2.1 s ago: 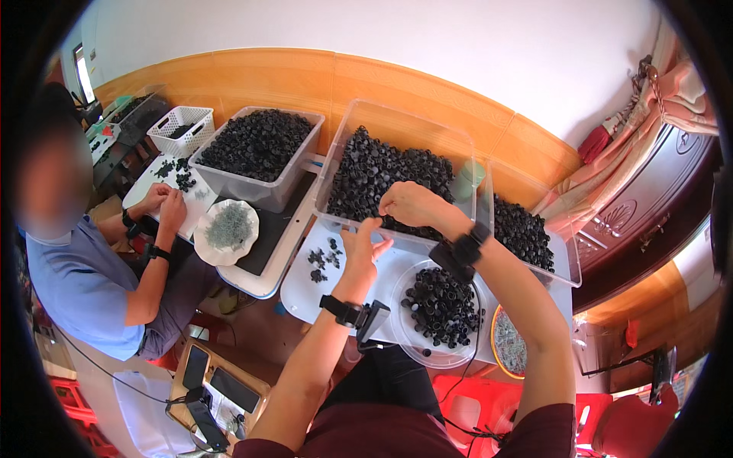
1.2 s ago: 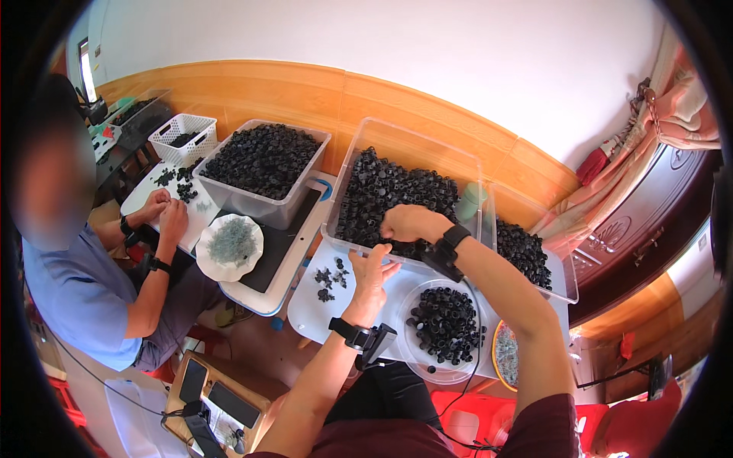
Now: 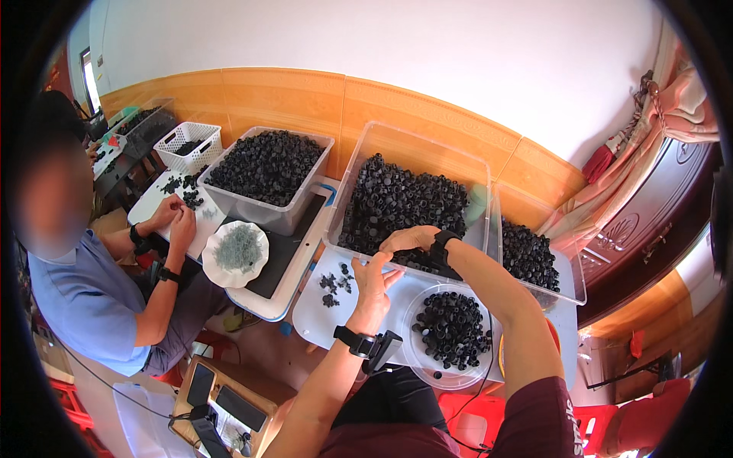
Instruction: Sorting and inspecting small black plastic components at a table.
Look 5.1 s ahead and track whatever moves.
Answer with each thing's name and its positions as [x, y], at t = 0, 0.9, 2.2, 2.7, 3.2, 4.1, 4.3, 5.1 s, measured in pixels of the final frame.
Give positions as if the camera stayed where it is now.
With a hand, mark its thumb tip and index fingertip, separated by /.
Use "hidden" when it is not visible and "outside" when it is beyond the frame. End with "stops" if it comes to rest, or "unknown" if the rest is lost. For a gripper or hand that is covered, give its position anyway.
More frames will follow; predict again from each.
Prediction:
handful of black plastic caps: hidden [445, 210] [456, 301] hidden hidden hidden hidden hidden
left hand: [387, 251]/[373, 253] [387, 230]/[383, 235] [399, 344]/[381, 318] [390, 333]/[387, 313] [388, 341]/[383, 319] [392, 346]/[394, 324] [392, 348]/[395, 324] [390, 355]/[391, 338]
right hand: [381, 256]/[380, 252] [429, 199]/[426, 200] [450, 309]/[448, 302] [414, 337]/[422, 311] [474, 358]/[484, 340] [461, 335]/[480, 315] [460, 327]/[469, 307] [461, 377]/[469, 369]

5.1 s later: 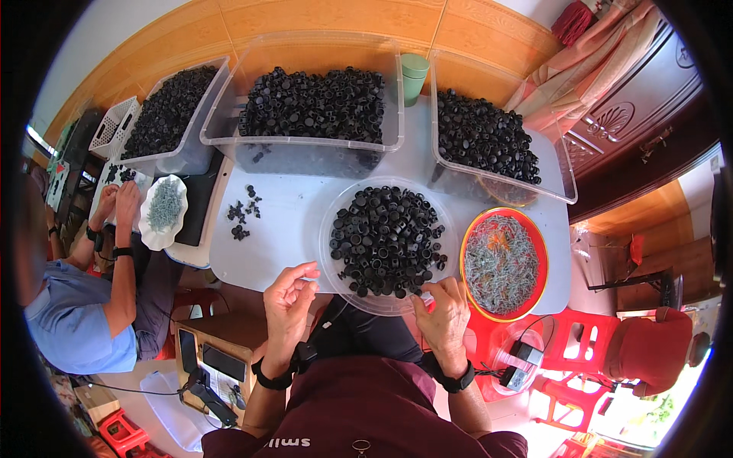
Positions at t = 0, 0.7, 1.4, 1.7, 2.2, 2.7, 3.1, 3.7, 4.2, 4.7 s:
small black plastic insert: hidden [416, 286] [395, 287] [365, 281] [367, 283] [371, 285] [375, 289] [394, 297] [392, 291] [392, 291]
thin metal pin: hidden hidden hidden hidden [504, 255] [484, 257] [471, 268] [395, 302] [395, 295] [396, 294]
left hand: [315, 285]/[313, 263] [361, 289]/[367, 270] [394, 298]/[393, 284] [362, 284]/[361, 279] [363, 284]/[361, 279] [358, 284]/[369, 275] [366, 288]/[376, 280] [391, 294]/[396, 291] [386, 289]/[390, 288] [385, 289]/[391, 288]
right hand: [419, 299]/[427, 288] [417, 291]/[417, 286] [402, 292]/[394, 295] [487, 280]/[492, 273] [504, 260]/[506, 256] [486, 259]/[489, 258] [475, 267]/[475, 263] [396, 306]/[399, 298] [402, 298]/[404, 287] [403, 297]/[408, 284]

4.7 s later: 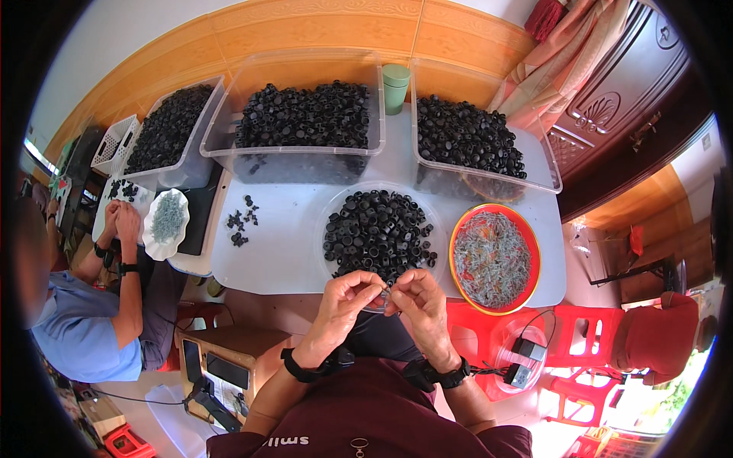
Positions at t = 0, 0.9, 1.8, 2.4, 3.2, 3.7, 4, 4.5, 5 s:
small black plastic insert: [385, 289] [376, 294] [375, 301] [395, 327] [432, 305] [421, 298] [403, 292] [381, 294] [377, 298]
round black plastic cap: hidden hidden hidden hidden hidden [384, 284] [371, 289] [364, 294] [368, 295]
left hand: [377, 286]/[383, 286] [368, 289]/[376, 286] [367, 300]/[371, 291] [385, 322]/[389, 316] [384, 292]/[390, 285] [381, 291]/[381, 282] [364, 295]/[369, 281] [354, 294]/[362, 281] [359, 301]/[363, 285]
right hand: [396, 294]/[399, 281] [382, 301]/[385, 289] [385, 303]/[387, 299] [389, 331]/[396, 322] [428, 311]/[434, 302] [418, 304]/[425, 294] [402, 302]/[407, 288] [381, 305]/[386, 291] [375, 308]/[380, 293]

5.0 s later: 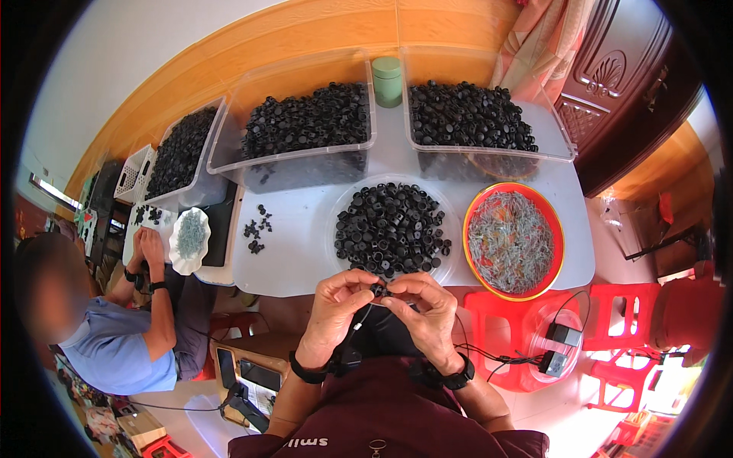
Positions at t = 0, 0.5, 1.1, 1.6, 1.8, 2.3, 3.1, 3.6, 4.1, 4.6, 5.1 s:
round black plastic cap: [378, 290] [387, 290] [387, 289] [388, 289] [389, 290] [390, 289] [385, 292] [394, 294] [417, 295] stops
left hand: [370, 296]/[372, 280] [381, 301]/[383, 279] [382, 299]/[383, 279] [382, 298]/[384, 280] [383, 299]/[385, 280] [382, 300]/[385, 281] [374, 297]/[383, 281] [383, 294]/[392, 281] [406, 294]/[416, 284] [408, 295]/[419, 283] [409, 299]/[419, 287]
right hand: [385, 302]/[389, 286] [391, 301]/[395, 287] [392, 299]/[396, 285] [391, 299]/[396, 287] [392, 300]/[397, 287] [393, 300]/[399, 288] [391, 305]/[400, 294] [398, 307]/[404, 303] [420, 310]/[428, 305] stops

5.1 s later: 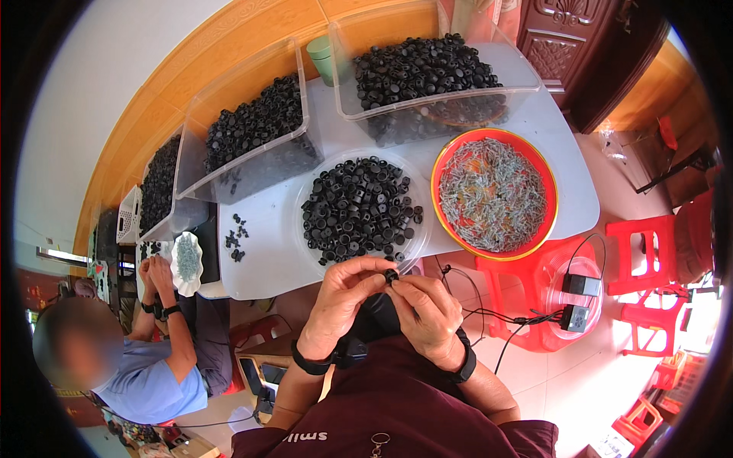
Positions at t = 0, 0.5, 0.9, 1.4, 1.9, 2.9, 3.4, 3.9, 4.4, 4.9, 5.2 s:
round black plastic cap: [391, 276] [389, 281] [374, 280] [360, 276] [359, 278] [364, 278] [361, 277] [364, 275] [367, 271] [366, 268] [407, 194]
left hand: [382, 279]/[390, 264] [380, 283]/[387, 268] [366, 284]/[370, 268] [353, 285]/[356, 268] [351, 283]/[355, 268] [360, 280]/[363, 269] [358, 278]/[361, 273] [358, 279]/[362, 267] [356, 272]/[366, 262] [357, 273]/[364, 260] [336, 271]/[339, 252]
right hand: [393, 288]/[399, 282] [389, 289]/[400, 283] [378, 290]/[384, 283] [366, 288]/[367, 282] [366, 289]/[365, 282] [367, 285]/[365, 276] [364, 284]/[365, 275] [365, 283]/[365, 268] [367, 277]/[366, 263] [365, 275]/[365, 262] [410, 201]/[410, 183]

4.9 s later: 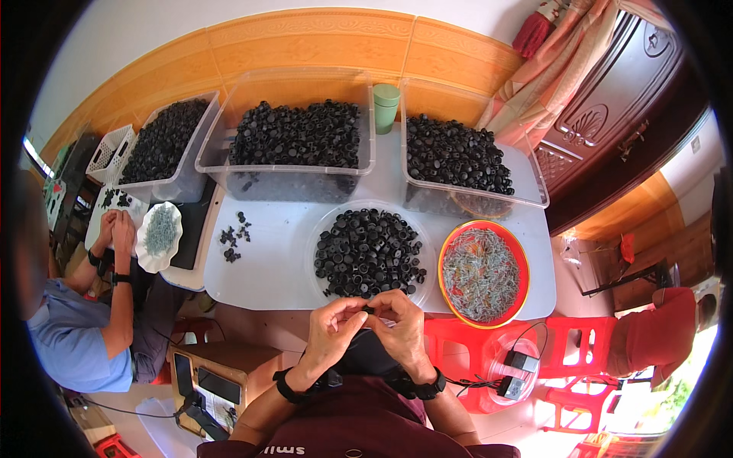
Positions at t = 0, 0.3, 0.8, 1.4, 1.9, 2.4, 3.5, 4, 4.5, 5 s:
round black plastic cap: [369, 309] [433, 259] hidden hidden hidden hidden hidden hidden hidden hidden
small black plastic insert: hidden hidden hidden [364, 315] [366, 323] [367, 324] [362, 323] [366, 329] [379, 336] [417, 324]
thin metal pin: hidden hidden hidden hidden hidden [468, 268] [366, 325] hidden hidden hidden
left hand: [360, 312]/[366, 302] [346, 306]/[350, 289] [338, 312]/[346, 302] [356, 318]/[364, 310] [355, 319]/[363, 312] [357, 320]/[364, 314] [355, 323]/[360, 315] [359, 329]/[365, 322] [371, 336]/[378, 332] [385, 316]/[384, 304]
right hand: [365, 315]/[370, 304] [434, 265]/[438, 251] [415, 300]/[417, 291] [394, 313]/[395, 304] [443, 298]/[447, 286] [472, 274]/[472, 268] [374, 325]/[374, 319] [372, 337]/[374, 332] [375, 348]/[383, 340] [411, 329]/[417, 324]

